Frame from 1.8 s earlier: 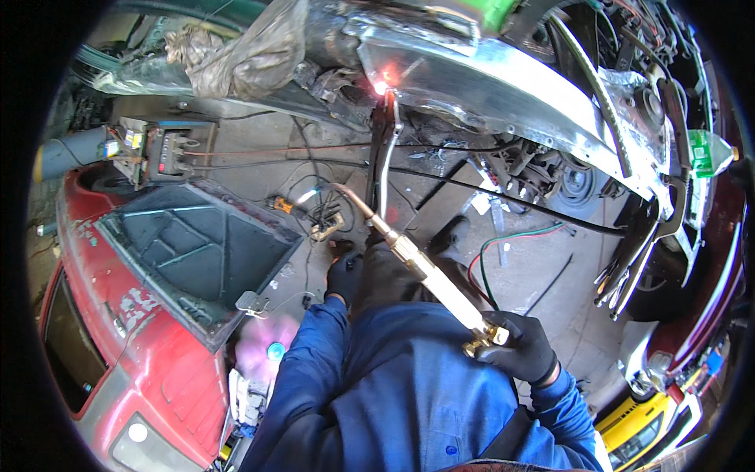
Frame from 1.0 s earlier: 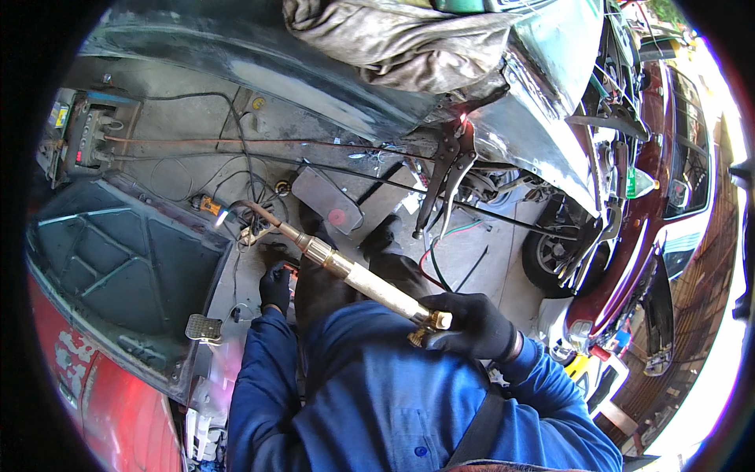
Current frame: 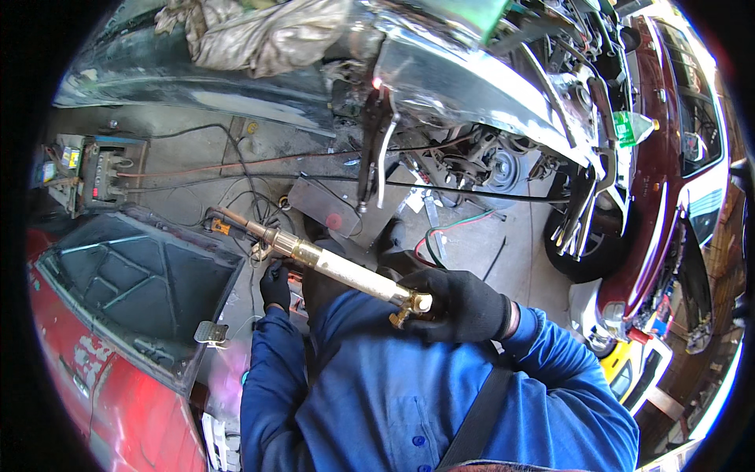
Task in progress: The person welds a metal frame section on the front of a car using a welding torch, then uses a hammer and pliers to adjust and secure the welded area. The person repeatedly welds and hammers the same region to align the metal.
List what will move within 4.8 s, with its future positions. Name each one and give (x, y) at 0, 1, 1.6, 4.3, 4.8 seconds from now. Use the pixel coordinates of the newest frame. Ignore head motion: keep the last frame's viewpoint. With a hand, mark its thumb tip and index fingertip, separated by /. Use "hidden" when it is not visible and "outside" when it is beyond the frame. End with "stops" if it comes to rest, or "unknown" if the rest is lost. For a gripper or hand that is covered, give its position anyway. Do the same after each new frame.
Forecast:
brass welding torch: (330, 264) (677, 232) (638, 170) hidden (636, 179)
left hand: (284, 267)/(282, 261) (306, 266)/(302, 260) (314, 288)/(316, 283) unknown
right hand: (412, 333)/(403, 289) (659, 282)/(661, 268) (633, 195)/(634, 192) (598, 193)/(608, 178) (603, 191)/(610, 176)

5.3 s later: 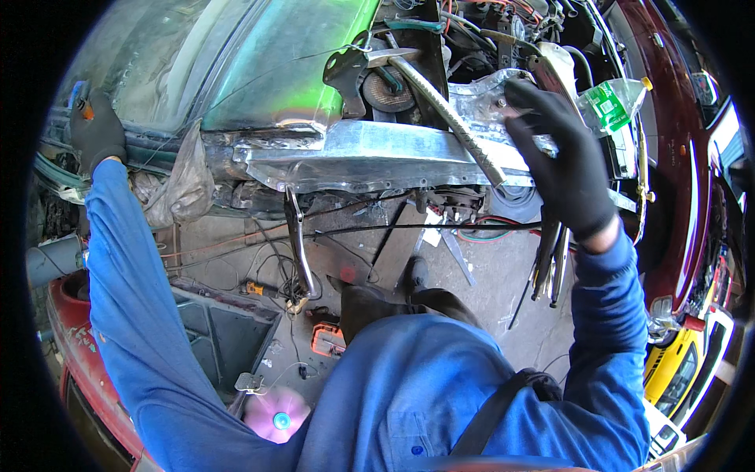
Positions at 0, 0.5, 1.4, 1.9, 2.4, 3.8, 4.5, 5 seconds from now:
hammer with ribbed rebar handle: (441, 109) (430, 86) (440, 93) (440, 93) (440, 93) (440, 93) (440, 93) (428, 92)
teal-handled hand tool: (413, 25) (413, 25) (401, 23) (428, 12) (476, 20) (533, 22) (387, 24) (387, 24)
right hand: (517, 129)/(518, 88) (446, 115)/(446, 92) (420, 37)/(425, 20) (447, 21)/(449, 15) (498, 33)/(494, 28) (545, 40)/(533, 41) (440, 12)/outside (452, 111)/(458, 90)

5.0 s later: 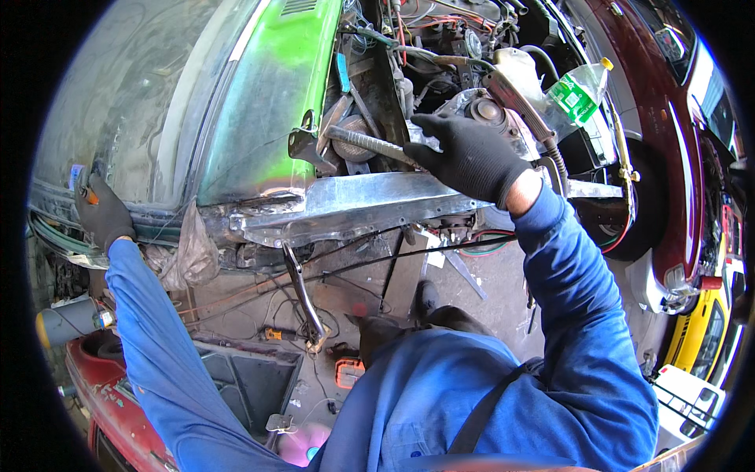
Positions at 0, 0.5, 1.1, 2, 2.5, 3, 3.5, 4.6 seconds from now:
hammer with ribbed rebar handle: (380, 146) (375, 133) (374, 60) hidden hidden hidden hidden hidden
steel wrench: hidden hidden hidden hidden (385, 111) (387, 186) (432, 257) (338, 297)
small orange lighter: (92, 197) (91, 195) (89, 193) (89, 186) (86, 181) (86, 181) (95, 163) (83, 175)
left hand: (94, 174)/(84, 177) (94, 173)/(84, 177) (95, 170)/(84, 177) (96, 171)/(86, 175) (92, 167)/(82, 175) (95, 162)/(87, 176) (105, 155)/(93, 153) (96, 165)/(91, 167)
right hand: (414, 150)/(418, 126) (419, 144)/(412, 130) (378, 119)/(372, 107) (369, 145)/(378, 133) (412, 148)/(403, 142) (395, 204)/(377, 201) (375, 265)/(367, 241) (313, 278)/(305, 261)

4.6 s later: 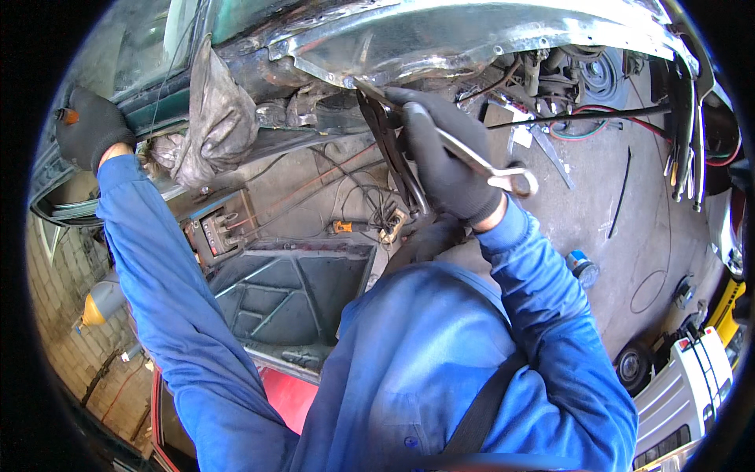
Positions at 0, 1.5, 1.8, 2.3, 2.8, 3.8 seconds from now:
steel wrench: (458, 146) (441, 162) (442, 159) (431, 193) (428, 187) hidden
small orange lighter: (70, 117) (71, 118) (70, 119) (70, 123) (72, 120) (87, 112)
left hand: (81, 95)/(81, 105) (78, 94)/(78, 108) (80, 93)/(77, 109) (80, 97)/(78, 111) (79, 95)/(80, 109) (96, 87)/(95, 101)
right hand: (416, 116)/(398, 94) (399, 130)/(387, 98) (397, 137)/(385, 102) (385, 149)/(376, 105) (392, 156)/(375, 114) outside

